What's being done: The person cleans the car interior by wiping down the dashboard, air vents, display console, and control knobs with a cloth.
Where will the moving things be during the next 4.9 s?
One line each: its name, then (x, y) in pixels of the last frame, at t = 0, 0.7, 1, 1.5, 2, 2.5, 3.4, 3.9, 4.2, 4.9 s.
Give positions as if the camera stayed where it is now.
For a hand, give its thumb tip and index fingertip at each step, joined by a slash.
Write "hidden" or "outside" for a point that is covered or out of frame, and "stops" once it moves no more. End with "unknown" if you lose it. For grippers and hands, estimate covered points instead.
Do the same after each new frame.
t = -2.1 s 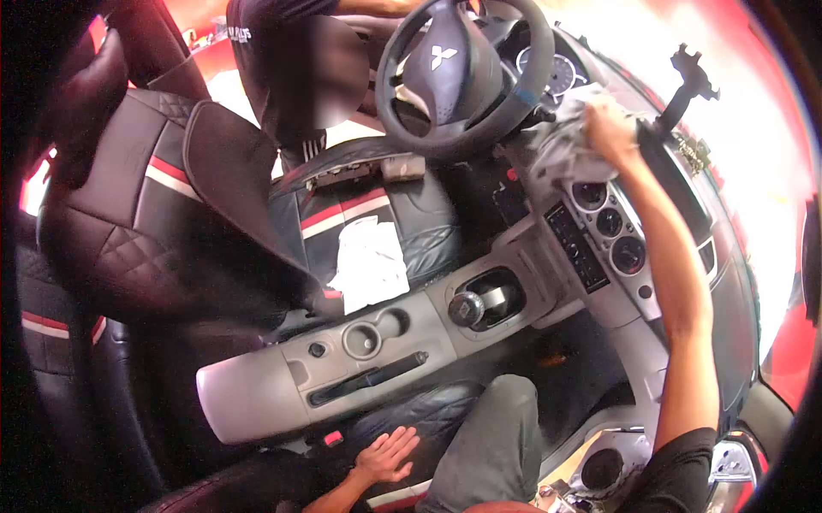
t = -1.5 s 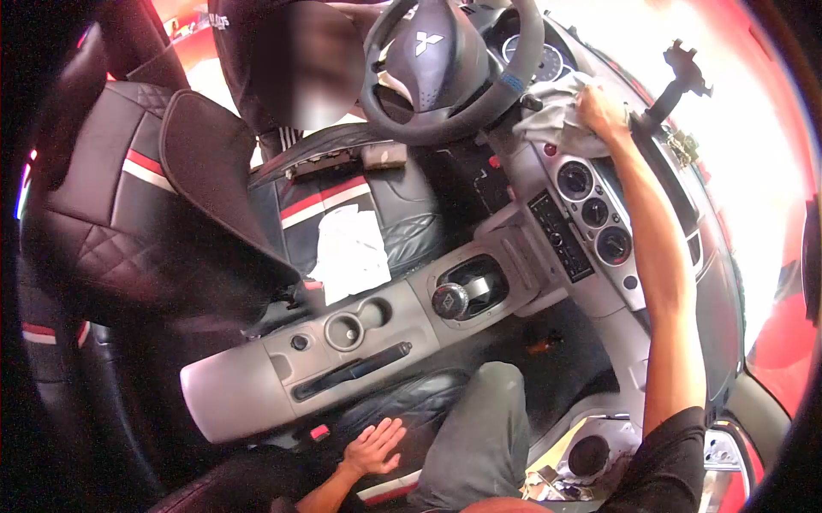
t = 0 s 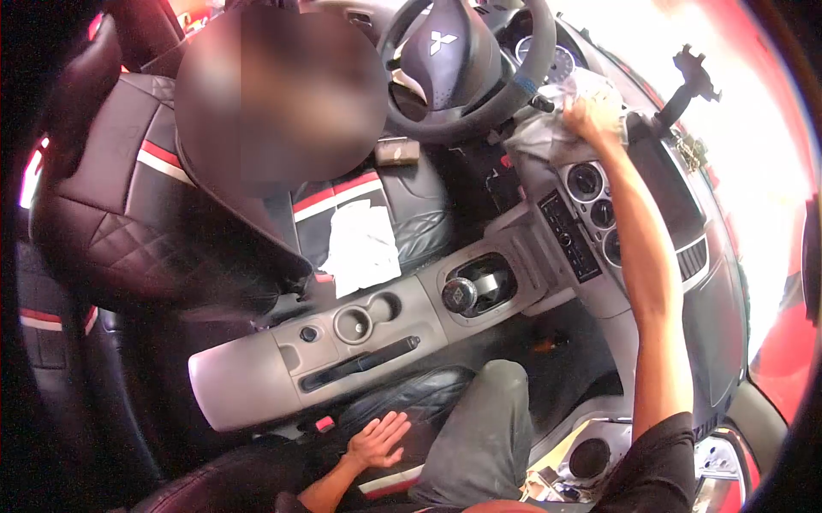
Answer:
light grey cleaning cloth: (559, 126) (548, 121) (545, 134) (567, 147) (593, 133) (592, 162) (599, 100) (565, 118) (540, 138) (521, 158)
right hand: (567, 99)/(582, 99) (566, 106)/(570, 102) (561, 114)/(565, 103) (596, 135)/(603, 113) (612, 121)/(618, 119) (607, 127)/(612, 120) (619, 86)/(628, 89) (566, 94)/(579, 89) (537, 131)/(544, 102) (506, 153)/(501, 131)

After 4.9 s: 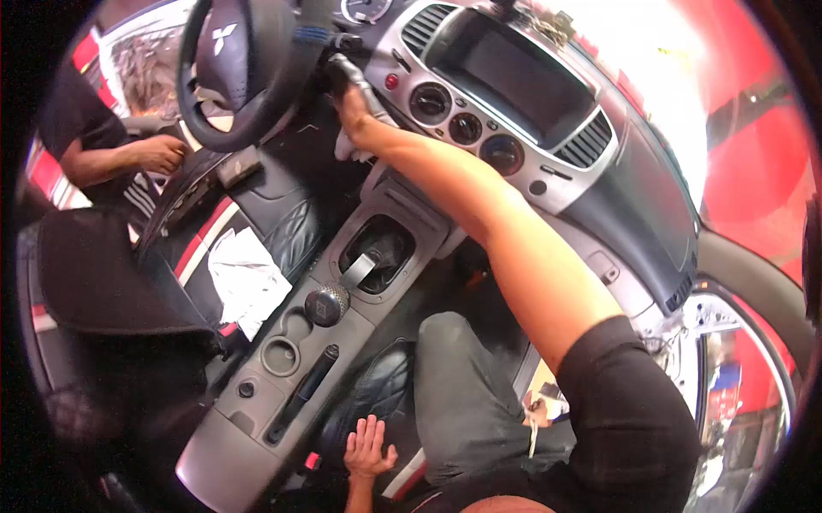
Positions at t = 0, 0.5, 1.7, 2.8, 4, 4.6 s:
light grey cleaning cloth: (361, 109) (441, 204) (574, 358) (504, 315) (401, 177) (401, 168)
left hand: (389, 444)/(378, 421) (389, 444)/(376, 421) (562, 340)/(559, 346) (483, 248)/(490, 250) (419, 110)/(411, 99) (435, 97)/(419, 91)
right hand: (343, 111)/(330, 92) (450, 221)/(432, 211) (589, 352)/(588, 347) (509, 366)/(508, 345) (521, 388)/(517, 383) (521, 389)/(517, 383)

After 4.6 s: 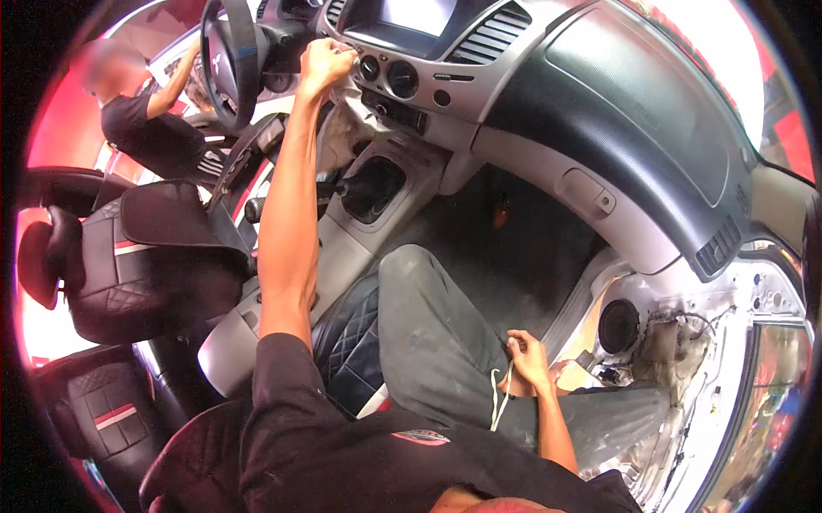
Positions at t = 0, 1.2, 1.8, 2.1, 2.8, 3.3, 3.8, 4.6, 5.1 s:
light grey cleaning cloth: (344, 113) (338, 133) (351, 127) (342, 125) (335, 117) (344, 128) (343, 130) (344, 105) (343, 119)
left hand: (352, 52)/(345, 52) (343, 71)/(337, 69) (353, 62)/(347, 63) (346, 55)/(338, 56) (336, 49)/(326, 49) (336, 58)/(329, 52) (347, 71)/(340, 69) (345, 45)/(336, 45) (331, 63)/(326, 76)

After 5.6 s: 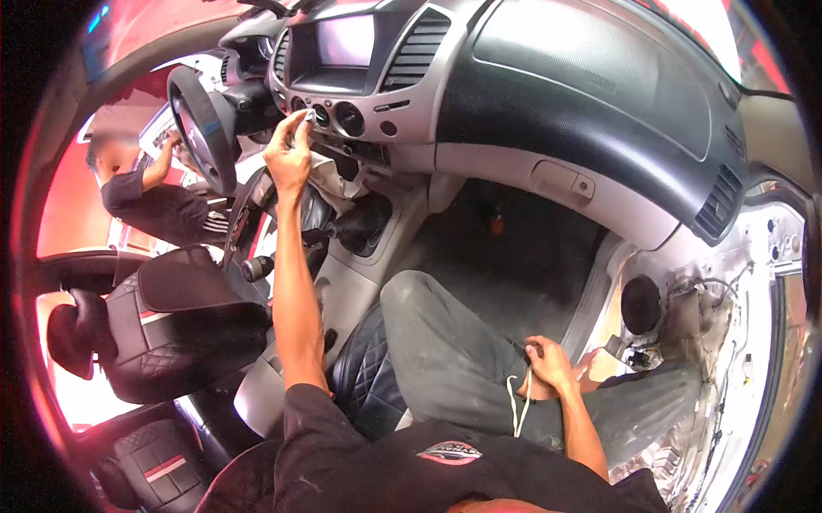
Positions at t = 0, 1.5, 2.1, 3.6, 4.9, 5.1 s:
left hand: (305, 123)/(302, 111) (302, 110)/(296, 104) (316, 116)/(316, 107) (314, 123)/(316, 128) (312, 114)/(306, 110) (317, 108)/(311, 107)

